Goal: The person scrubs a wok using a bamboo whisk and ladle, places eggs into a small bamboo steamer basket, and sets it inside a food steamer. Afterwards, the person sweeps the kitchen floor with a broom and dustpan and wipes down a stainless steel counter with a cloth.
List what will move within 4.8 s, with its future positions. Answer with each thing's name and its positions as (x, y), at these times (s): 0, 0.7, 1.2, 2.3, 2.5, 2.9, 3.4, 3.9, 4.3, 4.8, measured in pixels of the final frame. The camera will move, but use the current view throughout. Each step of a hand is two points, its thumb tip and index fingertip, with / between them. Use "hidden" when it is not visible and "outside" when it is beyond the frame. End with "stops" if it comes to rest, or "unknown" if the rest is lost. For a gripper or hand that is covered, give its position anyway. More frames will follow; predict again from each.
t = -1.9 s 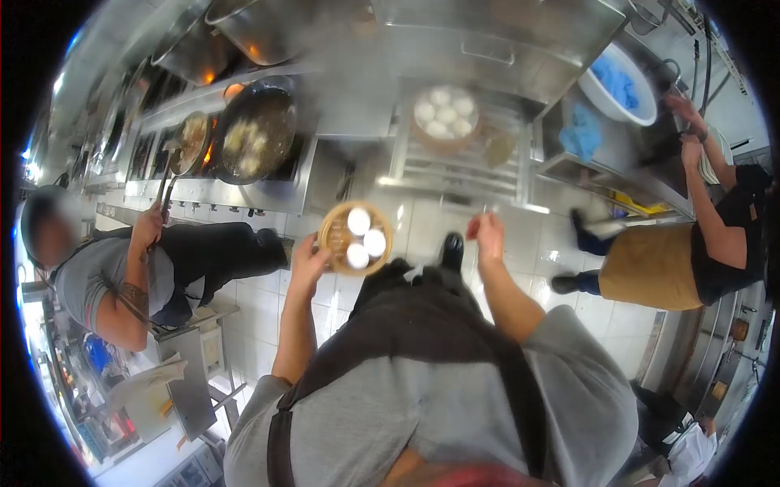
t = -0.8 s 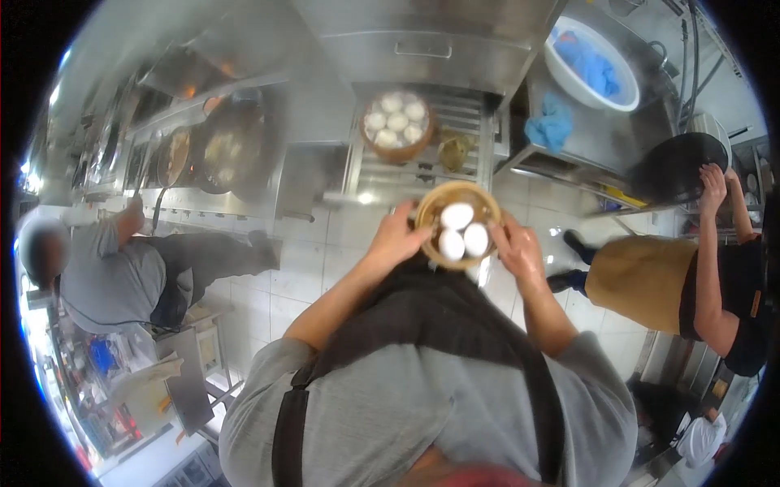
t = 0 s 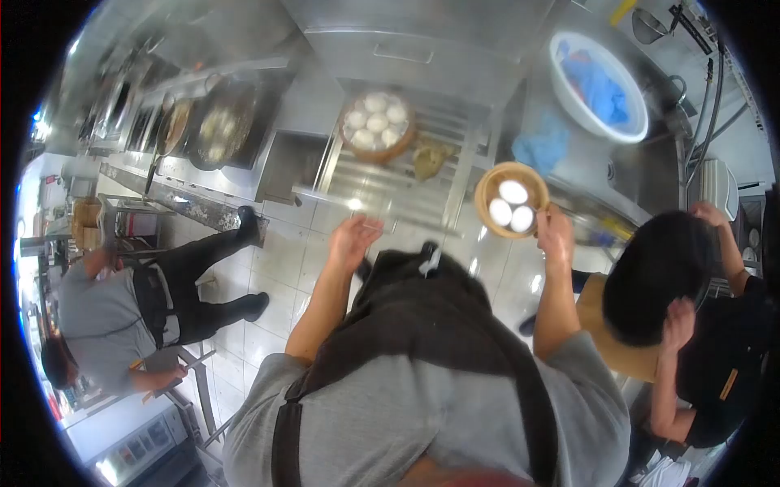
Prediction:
small bamboo steamer basket with three eggs: (512, 201) (484, 126) (450, 92) hidden hidden hidden hidden hidden hidden hidden
steel steamer drawer: (392, 180) (396, 177) (404, 175) (436, 77) (447, 95) (447, 95) (447, 95) (447, 95) hidden hidden
left hand: (359, 213)/(368, 213) (358, 221)/(361, 221) (379, 234)/(382, 235) (417, 91)/(420, 89) (428, 152)/(427, 157) (461, 214)/(463, 212) (463, 215)/(461, 219) (515, 230)/(513, 232) (642, 250)/(636, 247) (667, 258)/(663, 257)
right hand: (542, 207)/(543, 210) (514, 127)/(517, 136) (517, 222)/(516, 235) (506, 340)/(500, 343) (490, 345)/(485, 350) (506, 341)/(501, 343) (522, 380)/(517, 383) (625, 369)/(623, 370) (582, 410)/(578, 411) (656, 378)/(652, 380)

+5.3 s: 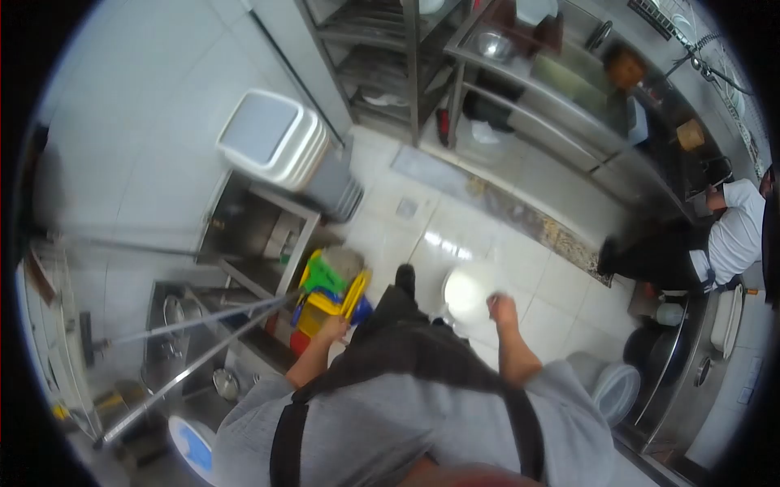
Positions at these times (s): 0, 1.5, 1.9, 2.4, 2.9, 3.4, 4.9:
red broom: (448, 103) outside outside (451, 4) (453, 16) (399, 68) (243, 255)
blue long-handled dustpan: (361, 312) (361, 312) (361, 312) (361, 312) (361, 312) (361, 312) (416, 333)
left hand: (347, 329)/(346, 325) outside outside outside (460, 19)/(455, 20) (413, 134)/(393, 128) (431, 358)/(439, 361)
right hand: (491, 295)/(492, 296) (477, 57)/(489, 69) (493, 72)/(498, 78) (524, 47)/(530, 47) outside outside (158, 227)/(178, 220)

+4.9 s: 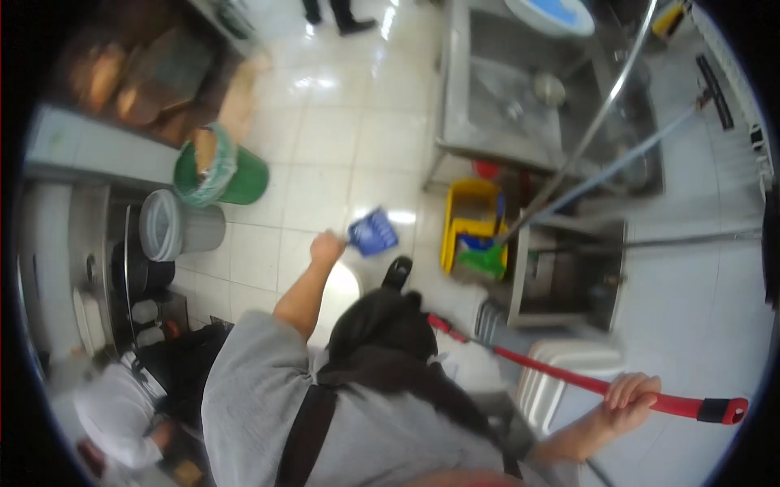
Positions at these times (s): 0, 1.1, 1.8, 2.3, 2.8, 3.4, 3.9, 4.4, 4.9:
red broom: (561, 371) (330, 22) outside outside outside outside outside outside outside
blue long-handled dustpan: (372, 233) (255, 184) (247, 84) (239, 78) (244, 1) outside outside outside outside
left hand: (340, 237)/(331, 235) (244, 210)/(244, 216) (224, 151)/(225, 158) (233, 124)/(234, 129) (237, 40)/(237, 43) (242, 10)/(243, 13) outside outside outside
right hand: (654, 400)/(634, 396) outside outside outside outside outside outside outside outside

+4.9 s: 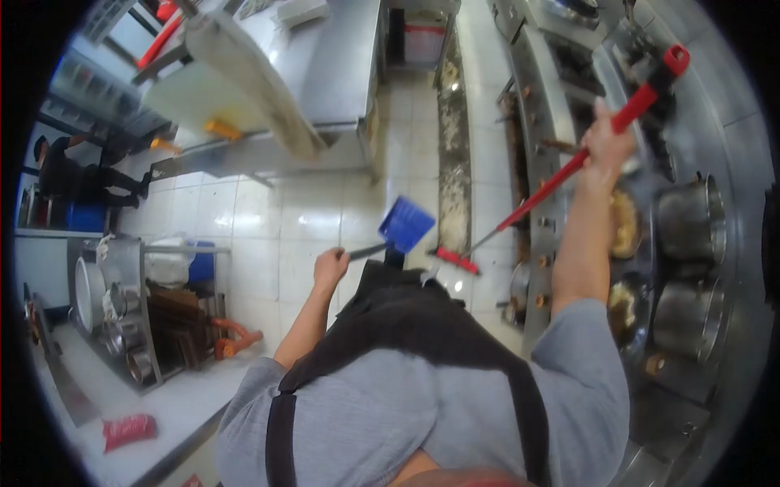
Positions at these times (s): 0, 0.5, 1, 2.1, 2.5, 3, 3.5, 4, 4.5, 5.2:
red broom: (561, 177) (572, 55) outside outside outside outside outside outside outside outside
blue long-handled dustpan: (406, 225) (445, 134) (449, 61) outside outside outside outside outside outside outside
left hand: (346, 250)/(342, 248) (402, 109)/(395, 110) (425, 34)/(418, 36) outside outside outside outside outside outside outside
right hand: (597, 100)/(602, 112) (619, 35)/(616, 48) outside outside outside outside outside outside outside outside

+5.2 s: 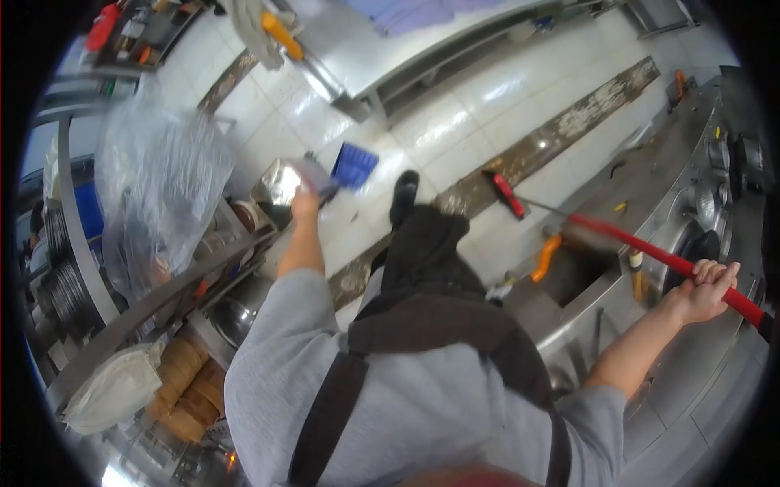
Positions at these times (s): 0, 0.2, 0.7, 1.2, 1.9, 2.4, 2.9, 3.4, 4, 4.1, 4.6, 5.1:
red broom: (622, 236) (658, 210) (681, 126) (692, 128) (683, 101) (681, 88) (684, 88) (681, 86) (676, 67) (677, 64) (662, 46) (665, 59)
blue long-handled dustpan: (352, 167) (356, 159) (376, 140) stops
purple cloth: (420, 12) (420, 12) outside outside outside stops
left hand: (310, 187)/(301, 185) (356, 184)/(351, 181) outside outside outside outside outside outside outside outside outside outside
right hand: (735, 262)/(716, 280) (746, 216)/(733, 235) (738, 117)/(734, 130) (740, 126)/(736, 135) (722, 85)/(721, 93) (714, 68)/(716, 80) (713, 67)/(714, 78) (710, 62)/(710, 72) (694, 37)/(697, 48) (693, 35)/(696, 46) (676, 10)/(681, 23) (686, 20)/(690, 34)

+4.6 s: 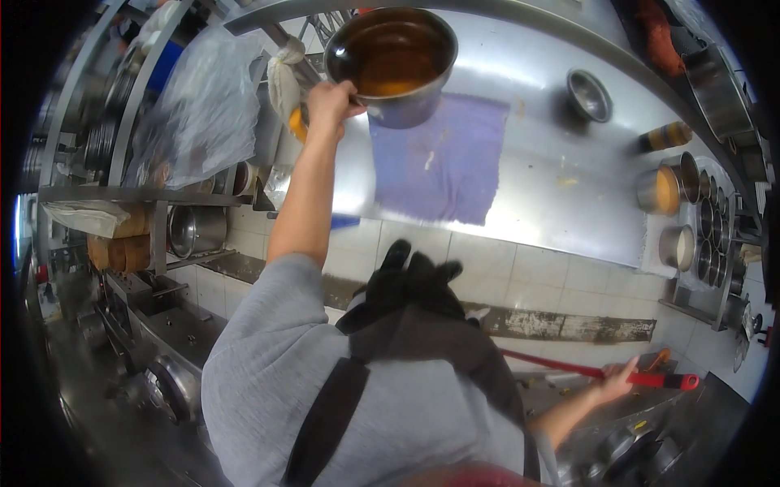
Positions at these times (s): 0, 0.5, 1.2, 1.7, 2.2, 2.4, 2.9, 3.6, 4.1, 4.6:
red broom: (573, 369) (546, 383) (543, 375) (552, 378) (563, 380) (567, 383) (576, 378) hidden hidden (581, 376)
left hand: (351, 83)/(350, 85) (333, 61)/(334, 62) (328, 77)/(329, 80) (396, 127)/(394, 121) (549, 151)/(553, 127) (483, 113)/(469, 95) (497, 196)/(493, 175) (516, 123)/(504, 104) (531, 138)/(520, 120) (528, 119)/(522, 103)
right hand: (638, 355)/(625, 369) (622, 376)/(606, 389) (617, 368)/(599, 382) (621, 372)/(605, 386) (624, 379)/(609, 393) (627, 382)/(612, 393) (634, 375)/(620, 387) unknown

